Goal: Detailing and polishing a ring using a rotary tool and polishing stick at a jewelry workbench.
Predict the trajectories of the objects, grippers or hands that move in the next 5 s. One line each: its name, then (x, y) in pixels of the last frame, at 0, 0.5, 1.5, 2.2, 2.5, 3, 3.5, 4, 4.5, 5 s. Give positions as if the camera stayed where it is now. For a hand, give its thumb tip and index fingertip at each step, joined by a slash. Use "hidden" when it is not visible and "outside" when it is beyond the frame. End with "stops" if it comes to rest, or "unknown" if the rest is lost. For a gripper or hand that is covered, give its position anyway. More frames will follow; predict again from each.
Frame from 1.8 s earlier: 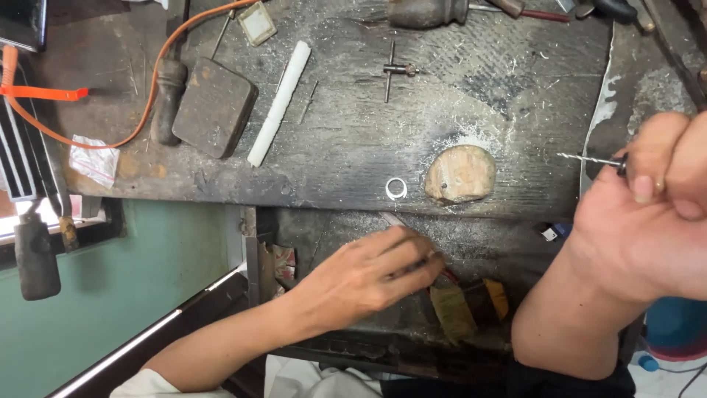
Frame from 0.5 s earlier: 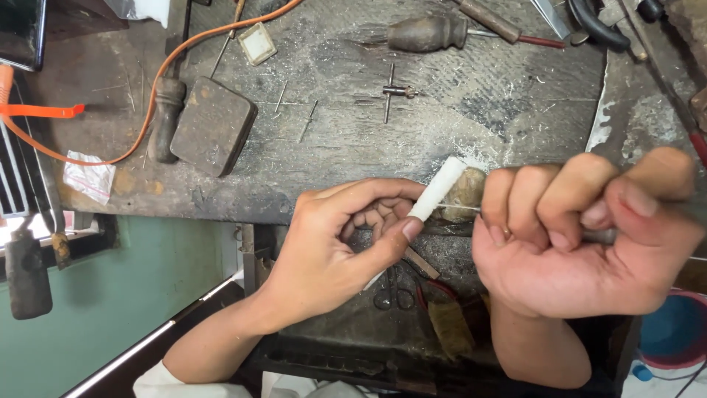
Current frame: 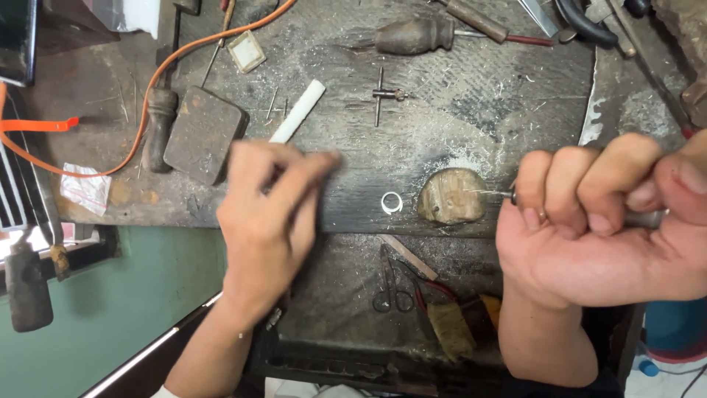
metal rotary tool handpiece: (630, 216) (661, 198) (613, 189) (595, 192) (592, 195) (593, 194) (597, 192) (597, 191) (596, 192) (590, 189)
silver ring: (391, 202) (412, 187) (461, 173) stops
left hand: (326, 167)/(331, 154) (418, 196)/(428, 175) (454, 178)/(444, 176) (460, 172)/(439, 178) (455, 172)/(430, 177) (448, 178)/(431, 178) (453, 174)/(425, 175) (453, 173)/(424, 173) (452, 173)/(427, 173) (447, 169)/(425, 172)
right hand: (668, 179)/(643, 208) outside/(674, 188) (640, 153)/(607, 191) (621, 157)/(602, 173) (616, 159)/(581, 198) (620, 164)/(590, 185) (612, 159)/(585, 196) (617, 156)/(588, 193) (623, 155)/(581, 198) (604, 158)/(569, 194)

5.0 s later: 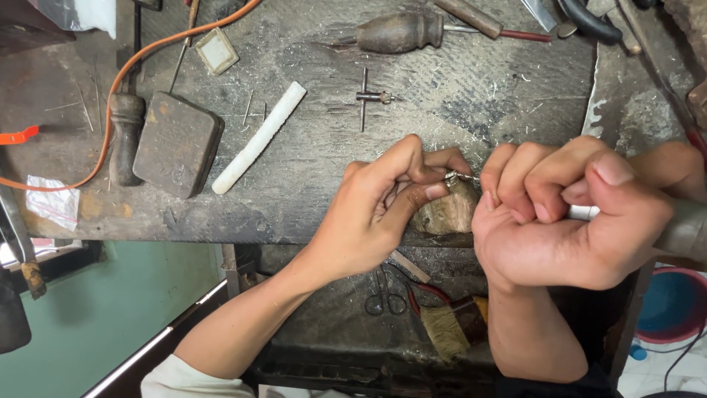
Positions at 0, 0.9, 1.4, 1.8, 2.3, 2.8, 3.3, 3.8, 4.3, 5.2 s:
metal rotary tool handpiece: (585, 210) (581, 203) (582, 195) (584, 194) (584, 194) (605, 205) (579, 207) (572, 209) (576, 197) (594, 201)
left hand: (433, 182)/(408, 189) (429, 183)/(407, 193) (433, 181)/(407, 190) (435, 183)/(407, 190) (435, 181)/(410, 188) (443, 184)/(408, 188) (437, 186)/(403, 190) (444, 192)/(414, 192) (446, 188)/(410, 191) (441, 186)/(410, 189)
right hand: (601, 178)/(563, 212) (590, 164)/(560, 210) (591, 155)/(569, 204) (588, 154)/(582, 185) (587, 153)/(586, 178) (631, 170)/(580, 216) (595, 174)/(559, 216) (580, 175)/(551, 215) (574, 160)/(557, 205) (613, 170)/(579, 203)

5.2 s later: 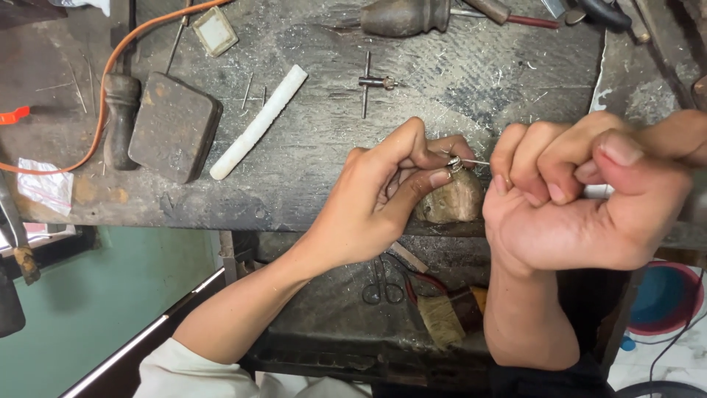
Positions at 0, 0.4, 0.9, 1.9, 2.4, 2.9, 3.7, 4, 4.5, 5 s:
metal rotary tool handpiece: (599, 188) (581, 183) (583, 179) (683, 224) (671, 237) (654, 223) (633, 234) (573, 269) (579, 265) (639, 236)
white polishing wax stick: (260, 123) (260, 123) (260, 123) (260, 123) (260, 123) (260, 123) (265, 118) (355, 191) (389, 220) (230, 91)
silver ring: (454, 165) (453, 164) (454, 165) (435, 168) (372, 198) stops
left hand: (444, 172)/(413, 175) (444, 173)/(415, 175) (446, 178)/(414, 178) (433, 187)/(419, 161) (362, 268)/(381, 282) (383, 296)/(402, 294) (265, 134)/(243, 100) (351, 216)/(351, 180) (384, 245)/(391, 199) (318, 177)/(325, 171)
right hand: (619, 157)/(583, 191) (598, 149)/(560, 189) (587, 139)/(566, 187) outside/(660, 234) outside/(697, 259) (703, 208)/(676, 245) outside/(647, 253) (611, 227)/(586, 256) (615, 221)/(592, 248) (694, 198)/(636, 251)

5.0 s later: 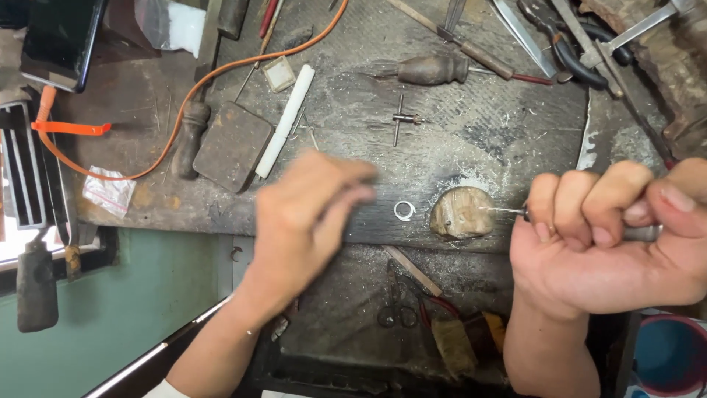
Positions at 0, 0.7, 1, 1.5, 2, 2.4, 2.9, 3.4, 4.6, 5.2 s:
metal rotary tool handpiece: (632, 229) (605, 200) (602, 209) (600, 204) (594, 209) (592, 209) (591, 212) (587, 204) (584, 196) (595, 203)
silver ring: (404, 210) (466, 189) (471, 188) stops
left hand: (368, 185)/(375, 180) (460, 196)/(469, 182) (470, 195)/(464, 193) (469, 191)/(455, 193) (468, 189)/(449, 192) (469, 188)/(448, 191) (469, 192)/(451, 193) (467, 191)/(446, 192) (469, 191)/(454, 192) (467, 189)/(444, 192)
right hand: (667, 195)/(631, 244) (610, 165)/(608, 188) (617, 179)/(590, 207) (609, 173)/(613, 185) (605, 178)/(600, 192) (604, 179)/(596, 194) (611, 183)/(575, 218) (595, 172)/(568, 212) (584, 162)/(594, 182) (610, 172)/(606, 183)

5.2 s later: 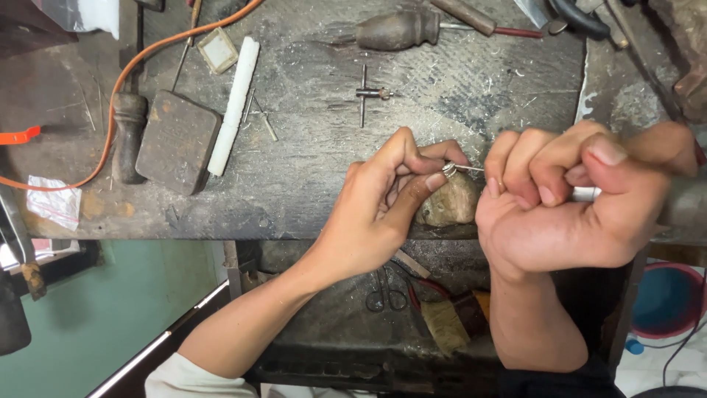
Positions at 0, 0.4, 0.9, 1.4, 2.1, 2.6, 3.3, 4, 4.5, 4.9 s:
metal rotary tool handpiece: (585, 191) (574, 188) (564, 181) (568, 181) (579, 194) (568, 182) (568, 175) (584, 181) (569, 172) (565, 173)
right hand: (604, 154)/(599, 167) (587, 150)/(556, 193) (567, 144)/(565, 176) (567, 141)/(581, 157) (597, 158)/(558, 197) (571, 142)/(548, 186) (565, 136)/(587, 149) (590, 144)/(561, 186) (565, 129)/(582, 148) (558, 132)/(580, 145)

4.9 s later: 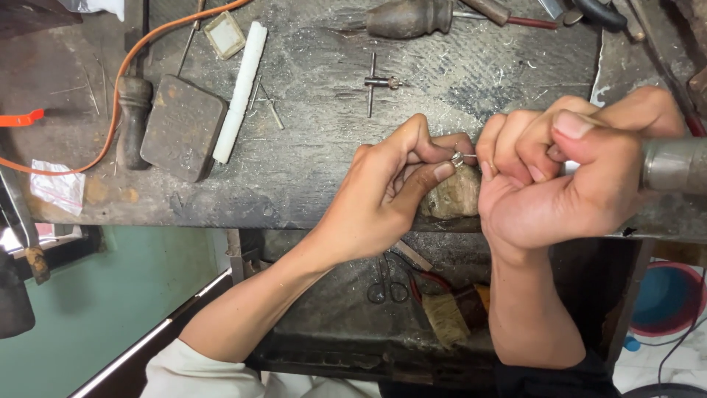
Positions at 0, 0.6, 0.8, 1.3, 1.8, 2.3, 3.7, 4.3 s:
metal rotary tool handpiece: (577, 164) (590, 176) (578, 169) (577, 165) (623, 189) (691, 222) (641, 230) (614, 245)
white polishing wax stick: (241, 93) (241, 93) (241, 93) (241, 93) (241, 93) (241, 93) (296, 126) (404, 209)
silver ring: (457, 159) (457, 159) (455, 158) (457, 159) (457, 160) (421, 188) (369, 192) hidden
left hand: (446, 169)/(426, 170) (448, 166)/(423, 170) (444, 168)/(420, 169) (448, 168)/(434, 171) (446, 167)/(427, 173) (430, 198)/(399, 184) (298, 141)/(292, 109) (408, 221)/(414, 189)
right hand: (571, 121)/(593, 136) (600, 137)/(575, 183) (578, 126)/(581, 157) (566, 122)/(592, 138) (647, 149)/(604, 193) outside/(680, 230) (685, 186)/(657, 235) (657, 205)/(627, 241)

